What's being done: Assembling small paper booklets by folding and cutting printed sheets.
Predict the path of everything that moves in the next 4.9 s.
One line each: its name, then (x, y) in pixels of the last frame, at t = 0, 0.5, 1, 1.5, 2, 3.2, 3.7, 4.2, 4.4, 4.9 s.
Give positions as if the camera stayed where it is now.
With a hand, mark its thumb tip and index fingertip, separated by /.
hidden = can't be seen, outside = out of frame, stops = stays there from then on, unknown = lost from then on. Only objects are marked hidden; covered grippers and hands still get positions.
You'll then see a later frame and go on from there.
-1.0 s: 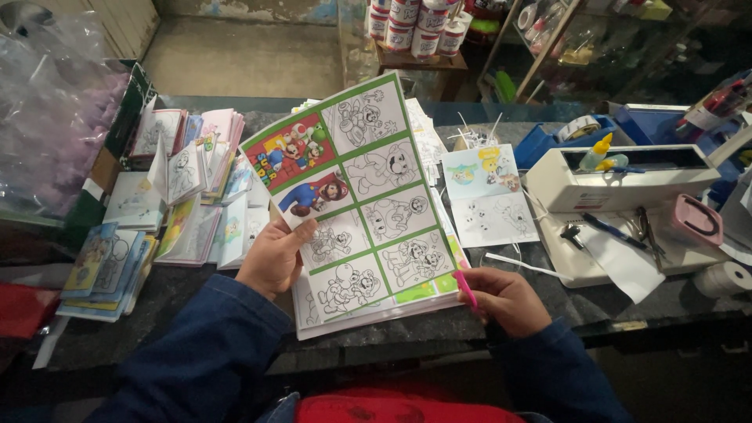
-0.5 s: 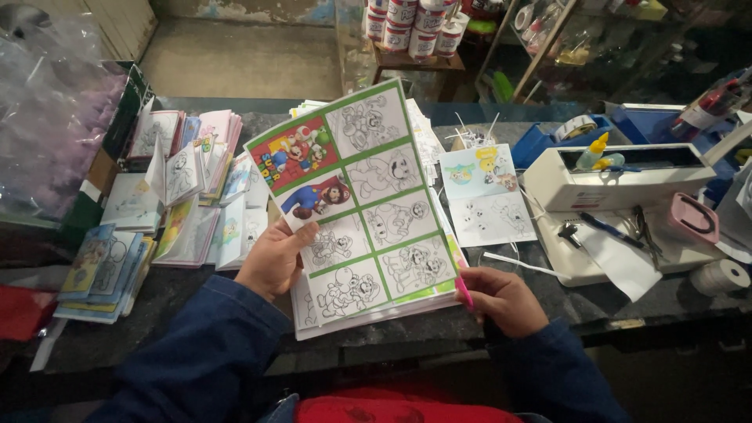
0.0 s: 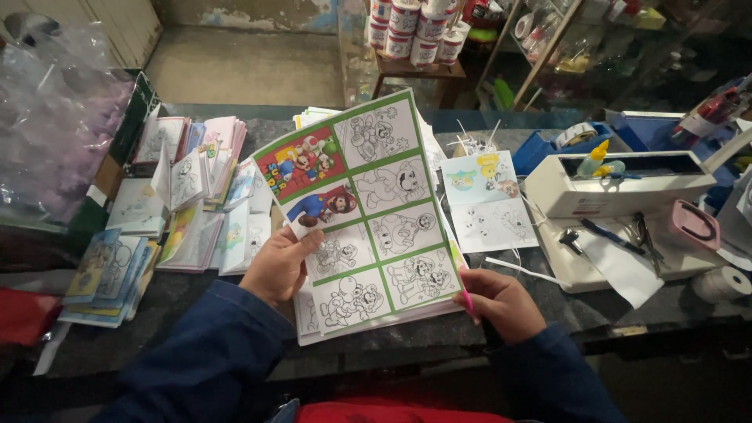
green-bordered Mario coloring sheet: (358, 215) (360, 214) (307, 221) (362, 221) (365, 222) (365, 224) (375, 234) stops
left hand: (318, 234)/(327, 221) (317, 233)/(322, 230) (269, 257)/(276, 251) (315, 249)/(318, 258) (323, 242)/(330, 232) (322, 241)/(327, 232) (330, 249)/(337, 238) (331, 249)/(339, 240) (331, 249)/(340, 239) (334, 253)/(343, 245)
right hand: (458, 299)/(450, 280) (461, 295)/(453, 276) (426, 283)/(413, 261) (458, 294)/(448, 274) stops

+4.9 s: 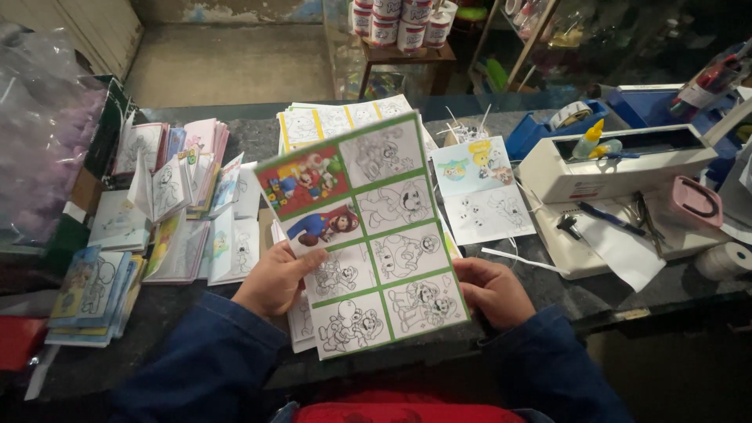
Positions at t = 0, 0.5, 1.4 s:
green-bordered Mario coloring sheet: (365, 236) (372, 244) (376, 250)

